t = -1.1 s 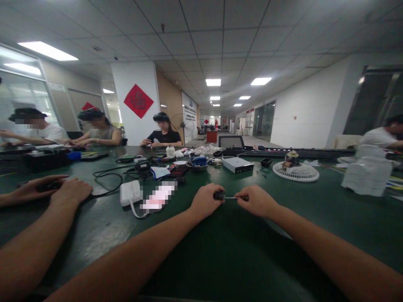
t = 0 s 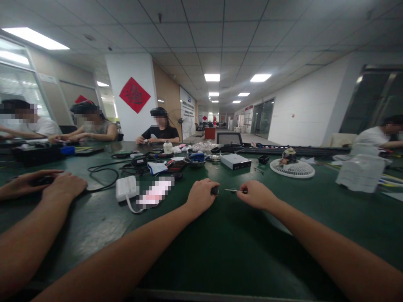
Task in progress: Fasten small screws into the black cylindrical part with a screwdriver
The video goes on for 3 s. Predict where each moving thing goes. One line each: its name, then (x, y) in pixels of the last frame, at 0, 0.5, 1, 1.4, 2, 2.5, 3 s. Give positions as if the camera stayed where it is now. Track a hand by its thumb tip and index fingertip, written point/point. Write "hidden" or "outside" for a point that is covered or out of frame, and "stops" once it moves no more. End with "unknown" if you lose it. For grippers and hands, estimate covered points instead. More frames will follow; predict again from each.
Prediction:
black cylindrical part: (215, 191) (215, 192) (223, 194) (223, 197) (224, 200) (214, 188) (216, 190)
red-handled screwdriver: (241, 191) (239, 186) (241, 181) (240, 182) (236, 187) (237, 189) (238, 193)
left hand: (216, 194)/(220, 186) (219, 195)/(218, 186) (227, 201)/(224, 192) (229, 205)/(226, 195) (227, 207)/(231, 198) (218, 194)/(217, 186) (219, 195)/(219, 189)
right hand: (238, 191)/(243, 197) (239, 195)/(241, 193) (231, 193)/(239, 188) (231, 196)/(239, 191) (230, 200)/(236, 196) (235, 188)/(235, 194) (233, 194)/(228, 193)

